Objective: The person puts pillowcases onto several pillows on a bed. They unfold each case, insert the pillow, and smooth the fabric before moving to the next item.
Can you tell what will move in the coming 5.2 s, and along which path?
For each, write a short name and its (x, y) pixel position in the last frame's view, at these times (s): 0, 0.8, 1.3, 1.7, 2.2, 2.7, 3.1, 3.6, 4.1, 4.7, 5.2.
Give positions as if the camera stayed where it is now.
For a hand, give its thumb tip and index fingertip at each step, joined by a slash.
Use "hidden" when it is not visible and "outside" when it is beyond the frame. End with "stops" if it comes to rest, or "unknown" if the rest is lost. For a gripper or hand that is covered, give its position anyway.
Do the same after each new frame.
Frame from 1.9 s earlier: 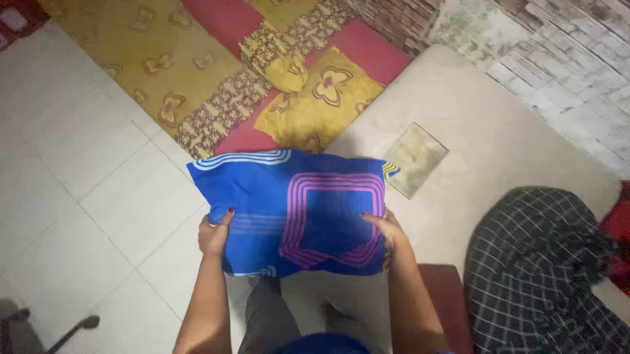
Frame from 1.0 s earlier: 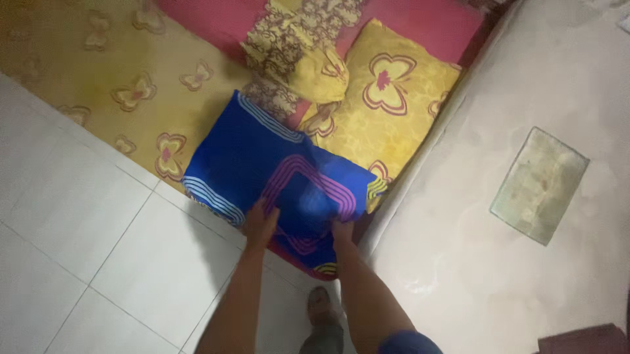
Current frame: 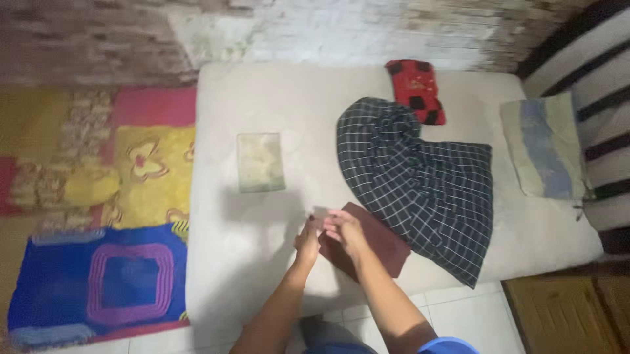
cream and blue floral pillow: (544, 148) (544, 148) (544, 148) (544, 148) (544, 148) (544, 148) (553, 138) (555, 139) (610, 163) (466, 183) (474, 182)
left hand: (311, 217)/(320, 216) (456, 236)/(457, 243) (565, 264)/(559, 270) (571, 223)/(566, 231) (583, 174)/(574, 182) (545, 159)/(532, 166) (532, 159)/(518, 167) (546, 152)/(532, 161) (580, 169)/(563, 168) (432, 254)/(420, 253) (405, 287)/(397, 284)
right hand: (335, 220)/(330, 212) (522, 281)/(520, 271) outside outside (622, 215)/(613, 214) (571, 179)/(562, 179) (558, 172)/(549, 172) (553, 173)/(543, 172) (620, 200)/(597, 187) (490, 220)/(489, 212) (399, 251)/(397, 246)

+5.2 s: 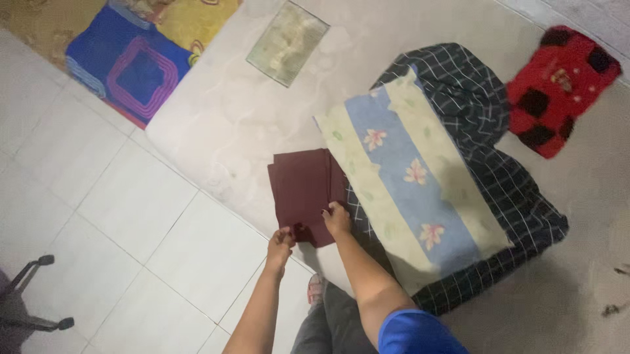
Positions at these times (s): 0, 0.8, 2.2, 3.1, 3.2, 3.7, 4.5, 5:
maroon pillowcase: (308, 197) (288, 224) (303, 169) (333, 164) (335, 168) (334, 160) (358, 156) (309, 171)
left hand: (289, 235)/(290, 230) (293, 164)/(292, 173) (303, 142)/(320, 125) (310, 129)/(318, 118) (289, 110)/(299, 102) (312, 158)/(315, 84) (257, 94)/(288, 93) (286, 101)/(322, 113)
right hand: (324, 212)/(329, 207) (297, 186)/(300, 178) (355, 131)/(332, 122) (387, 151)/(386, 139) (425, 152)/(414, 144) (361, 129)/(398, 117) (567, 171)/(573, 157) (322, 189)/(319, 161)

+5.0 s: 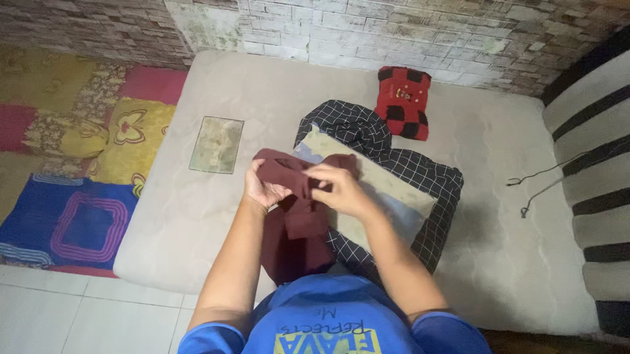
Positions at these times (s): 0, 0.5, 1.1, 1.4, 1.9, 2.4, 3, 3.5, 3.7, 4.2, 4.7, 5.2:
cream and blue floral pillow: (372, 195) (372, 195) (372, 195) (372, 195) (372, 195) (372, 195) (335, 162) (340, 171) (335, 175) (333, 199) (328, 160) (323, 170)
maroon pillowcase: (300, 192) (302, 185) (300, 197) (309, 200) (300, 208) (234, 112) (251, 116) (258, 119) (257, 113) (267, 106) (259, 134) (258, 132)
left hand: (264, 156)/(290, 154) (296, 168)/(290, 161) (282, 170)/(292, 175) (286, 177)/(271, 166) (254, 185)/(255, 188) (137, 160)/(154, 150) (256, 171)/(260, 166) (259, 168)/(260, 169) (263, 149)/(265, 151) (290, 153)/(290, 148) (252, 215)/(253, 209) (269, 220)/(271, 221)
right hand: (318, 192)/(307, 174) (301, 180)/(304, 175) (311, 172)/(309, 170) (312, 164)/(311, 164) (344, 196)/(346, 186) (271, 77)/(260, 72) (316, 134)/(322, 130) (328, 138)/(328, 144) (319, 146)/(317, 149) (299, 176)/(296, 161) (319, 130)/(312, 121) (304, 145)/(308, 135)

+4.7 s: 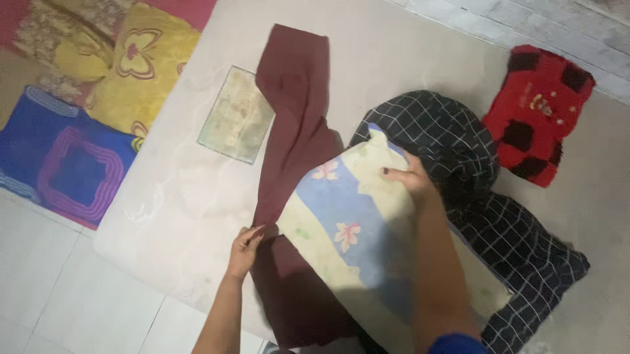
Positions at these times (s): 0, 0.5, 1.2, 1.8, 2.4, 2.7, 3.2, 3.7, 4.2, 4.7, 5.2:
cream and blue floral pillow: (384, 248) (374, 251) (377, 264) (375, 264) (374, 276) (368, 281) (368, 282) (366, 276) (383, 268) (369, 259) (380, 259)
maroon pillowcase: (295, 123) (295, 119) (298, 105) (298, 106) (303, 144) (305, 140) (305, 143) (318, 169) (323, 187) (329, 185) (339, 187)
left hand: (262, 237)/(265, 229) (282, 252)/(285, 247) (292, 184)/(296, 180) (291, 175)/(290, 162) (372, 191)/(369, 198) (321, 186)/(313, 169) (340, 197)/(340, 196) (264, 223)/(256, 213) (286, 284)/(281, 270) (286, 256)/(282, 238) (320, 272)/(317, 269)
right hand: (384, 171)/(378, 146) (354, 177)/(365, 157) (353, 191)/(371, 168) (352, 193)/(371, 174) (328, 210)/(341, 188) (332, 201)/(342, 185) (333, 206)/(348, 187) (356, 187)/(361, 177) (390, 204)/(394, 190) (413, 209)/(418, 187) (419, 210)/(420, 199)

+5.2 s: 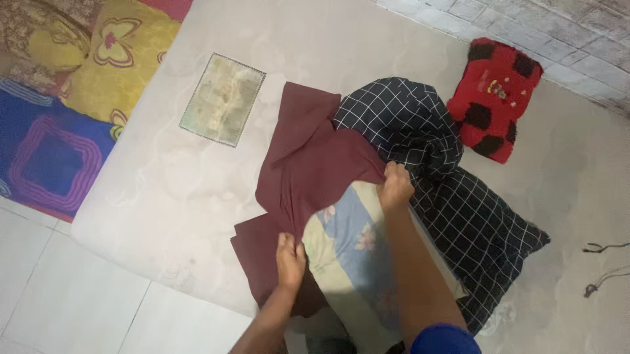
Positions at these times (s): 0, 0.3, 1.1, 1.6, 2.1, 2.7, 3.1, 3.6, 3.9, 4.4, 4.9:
cream and blue floral pillow: (356, 236) (357, 235) (328, 223) (303, 259) (307, 268) (315, 270) (334, 258) (269, 188) (267, 191) (252, 209) (248, 230)
maroon pillowcase: (313, 162) (320, 168) (333, 127) (310, 169) (313, 198) (312, 199) (278, 168) (291, 266) (287, 255) (251, 269) (242, 283)
left hand: (298, 243)/(296, 240) (301, 256)/(297, 250) (260, 184)/(260, 184) (239, 210)/(239, 202) (238, 253)/(249, 254) (256, 256)/(266, 245) (221, 195)/(222, 187) (195, 175)/(206, 155) (176, 180)/(186, 165) (144, 163)/(128, 152) (103, 184)/(89, 171)
right hand: (386, 181)/(387, 171) (399, 175)/(402, 175) (408, 193)/(396, 186) (385, 245)/(380, 223) (387, 261)/(382, 248) (373, 264)/(368, 249) (418, 254)/(410, 235) (375, 187)/(365, 176) (373, 194)/(364, 179) (384, 195)/(380, 178) (373, 215)/(357, 197)

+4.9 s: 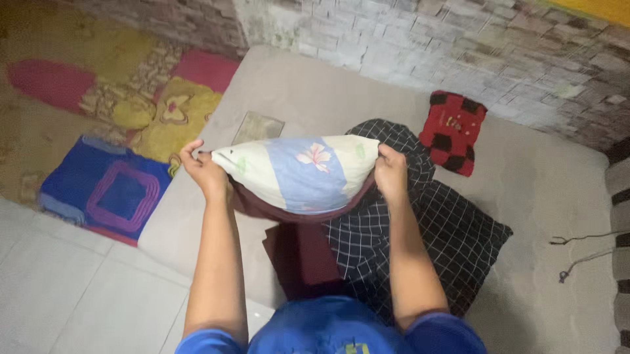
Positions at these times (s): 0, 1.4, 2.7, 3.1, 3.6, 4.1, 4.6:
cream and blue floral pillow: (300, 177) (288, 202) (276, 221) (273, 212) (280, 240) (269, 216) (283, 168)
maroon pillowcase: (295, 215) (258, 219) (250, 219) (243, 220) (286, 194) (271, 176) (270, 145)
left hand: (205, 153)/(201, 142) (233, 195)/(231, 191) (218, 207)/(216, 198) (217, 202)/(215, 194) (247, 185)/(247, 182) (235, 190)/(233, 184) (255, 200)/(247, 188)
right hand: (381, 155)/(371, 147) (275, 171)/(285, 153) (255, 194)/(264, 174) (256, 179)/(267, 158) (257, 211)/(262, 196) (273, 166)/(284, 166) (295, 139)/(296, 136)

